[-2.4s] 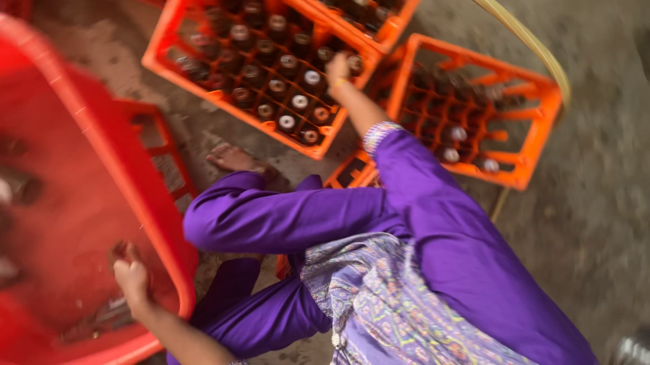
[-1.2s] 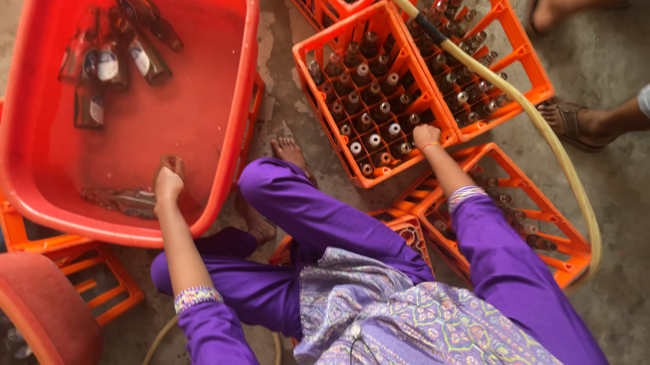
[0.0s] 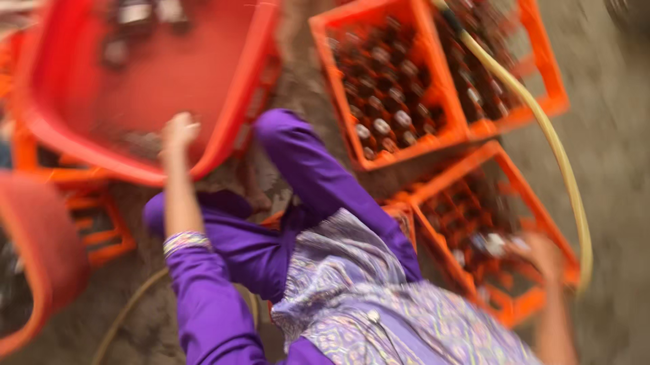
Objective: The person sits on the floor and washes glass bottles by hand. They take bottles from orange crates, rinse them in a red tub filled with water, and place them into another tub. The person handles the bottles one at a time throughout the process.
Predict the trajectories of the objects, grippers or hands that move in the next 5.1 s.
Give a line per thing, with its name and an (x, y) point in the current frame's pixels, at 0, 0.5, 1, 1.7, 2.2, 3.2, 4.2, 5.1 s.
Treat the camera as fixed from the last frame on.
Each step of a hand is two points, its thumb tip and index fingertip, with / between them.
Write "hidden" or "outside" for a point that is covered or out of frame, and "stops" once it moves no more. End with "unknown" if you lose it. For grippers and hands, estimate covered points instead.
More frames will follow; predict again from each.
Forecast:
clear glass bottle with white cap: (496, 245) (283, 72) (213, 129) (196, 113) (185, 112) hidden hidden (179, 133)
white-capped glass bottle with blue label: hidden hidden hidden hidden hidden (411, 217) (408, 214) (112, 113)
clear glass bottle: hidden hidden hidden hidden hidden (452, 246) (457, 247) (180, 62)
left hand: (199, 127)/(192, 129) (222, 142)/(176, 113) (220, 154)/(191, 131) (198, 134)/(171, 108) (195, 134)/(176, 105) (420, 204)/(416, 191) (416, 217)/(414, 211) (107, 119)/(98, 108)
right hand: (499, 245)/(513, 240) (306, 88)/(306, 60) (217, 123)/(207, 109) (442, 238)/(453, 241) (398, 250)/(408, 249) (440, 244)/(446, 244) (477, 242)/(482, 240) (191, 35)/(193, 33)

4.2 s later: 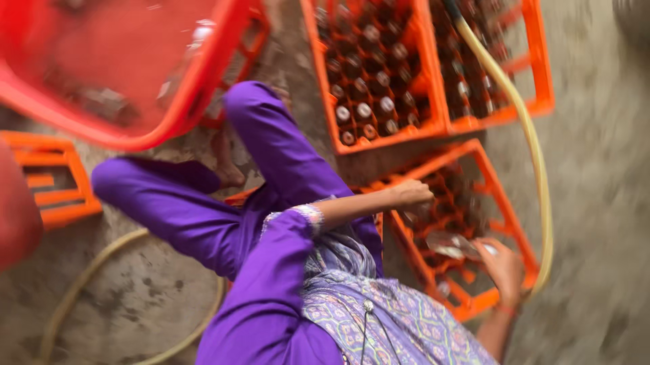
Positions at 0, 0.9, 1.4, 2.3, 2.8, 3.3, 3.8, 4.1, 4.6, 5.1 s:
orange plastic crate: (457, 228) (457, 228) (457, 228) (457, 228) (457, 228) (457, 228) (457, 228) (457, 228) (473, 229) (460, 218)
clear glass bottle with white cap: hidden (201, 83) (201, 83) (201, 83) (221, 47) hidden hidden hidden hidden hidden
white-capped glass bottle with blue label: (414, 208) (147, 48) (174, 32) (158, 17) (153, 9) stops
clear glass bottle: (457, 246) (212, 5) (226, 6) (234, 13) outside hidden hidden hidden hidden hidden
open clear glass bottle: hidden hidden hidden hidden hidden hidden hidden hidden (484, 209) (499, 209)
left hand: (420, 211)/(419, 205) (125, 53)/(116, 37) (152, 59)/(135, 39) (160, 47)/(127, 36) (236, 53)/(227, 45) (218, 34)/(215, 29) (389, 29)/(401, 20) (461, 189)/(465, 185) (414, 240)/(394, 221) (418, 210)/(419, 187)
right hand: (476, 244)/(480, 243) outside (270, 19)/(268, 11) (270, 7)/outside (332, 12)/(329, 2) (517, 238)/(517, 236) (491, 228)/(502, 222) (478, 201)/(502, 202) (485, 212)/(488, 200) (493, 218)/(509, 214)

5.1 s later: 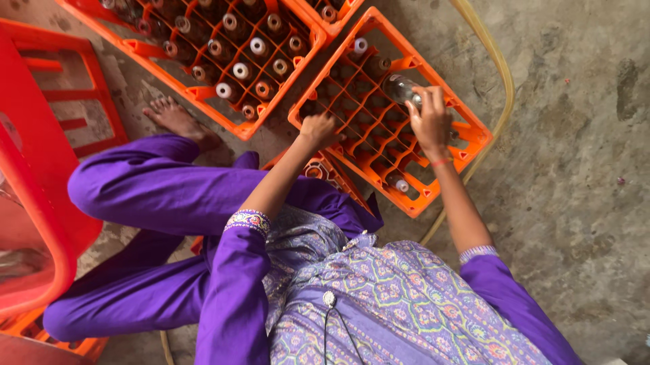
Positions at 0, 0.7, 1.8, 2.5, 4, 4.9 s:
orange plastic crate: (391, 112) (367, 126) stops
open clear glass bottle: (404, 91) (356, 98) outside outside hidden hidden
labelled glass bottle: hidden (388, 93) (60, 53) outside hidden hidden
clear glass soda bottle: hidden hidden hidden hidden (329, 80) (379, 99)
left hand: (346, 142)/(332, 118) (369, 112)/(358, 81) outside (2, 218)/outside outside (358, 129)/(360, 85)
right hand: (407, 103)/(416, 89) (367, 75)/(377, 62) (31, 49)/outside outside (323, 78)/(320, 76) (375, 110)/(390, 99)

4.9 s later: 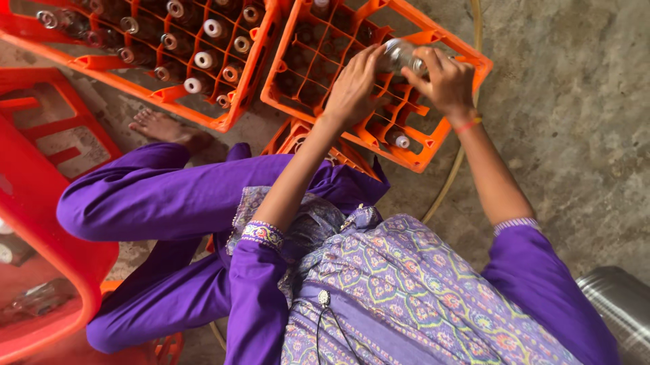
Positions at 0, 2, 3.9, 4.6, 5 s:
glass bottle with gold top: hidden hidden (379, 78) (442, 91) (328, 87)
left hand: (384, 98)/(380, 47) (35, 277)/(11, 271) (4, 187)/outside (373, 127)/(377, 106) (335, 107)/(316, 80)
right hand: (400, 72)/(416, 55) (26, 282)/(9, 264) (372, 80)/(375, 77) (453, 102)/(456, 84) (393, 88)/(407, 89)

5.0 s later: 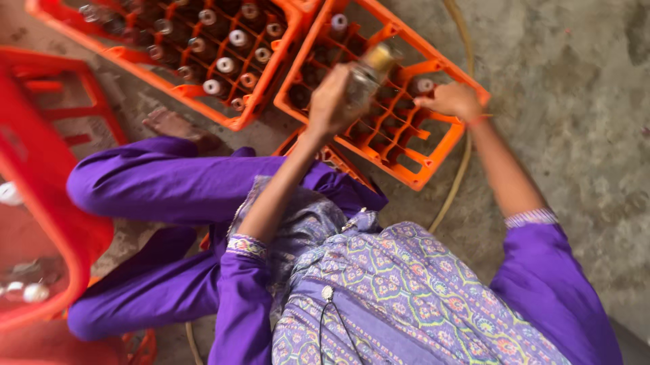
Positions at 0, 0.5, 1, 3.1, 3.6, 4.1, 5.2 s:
glass bottle with gold top: (366, 77) outside outside hidden hidden hidden outside
clear glass bottle with white cap: (422, 87) (419, 129) (222, 90) hidden hidden hidden hidden
clear glass bottle with white cap: (338, 25) (338, 25) (338, 25) (338, 25) (354, 59) (234, 117) outside
left hand: (369, 98)/(356, 68) (1, 198)/outside outside unknown
right hand: (416, 97)/(428, 101) (414, 118)/(430, 108) (251, 59)/(256, 42) (346, 49)/(349, 29) (336, 48)/(347, 37) (233, 81)/(249, 62) outside

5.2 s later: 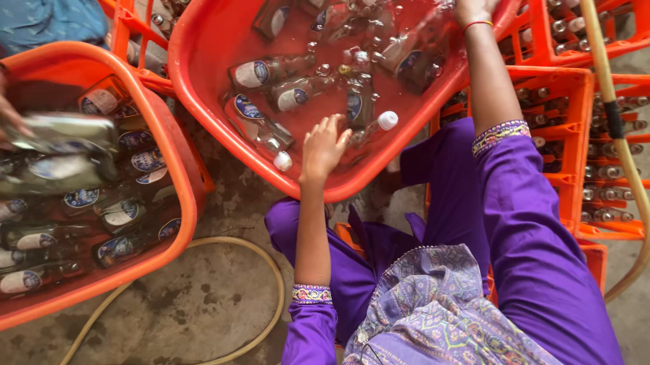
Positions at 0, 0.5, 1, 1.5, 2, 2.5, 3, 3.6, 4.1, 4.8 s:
labelled glass bottle: (421, 63) (451, 74) (459, 58) (457, 68) (458, 62) (461, 62) (462, 60) (469, 57) (486, 24) (453, 38)
clear glass bottle with white cap: (421, 32) (388, 105) (388, 105) (388, 105) (388, 105) (388, 105) (388, 105) (388, 105) (388, 105) hidden
left hand: (351, 132)/(341, 119) (359, 135)/(353, 123) (356, 137)/(349, 126) (359, 137)/(350, 126) (361, 139)/(353, 128) (363, 137)/(353, 126) (363, 137)/(356, 124) (365, 136)/(359, 124) stops
right hand: (447, 4)/(460, 10) (457, 36)/(464, 35) (460, 23)/(469, 13) (447, 50)/(460, 44) (450, 47)/(464, 39) (454, 46)/(474, 43) (454, 43)/(480, 41) (458, 45)/(472, 29) outside (448, 37)/(463, 12)

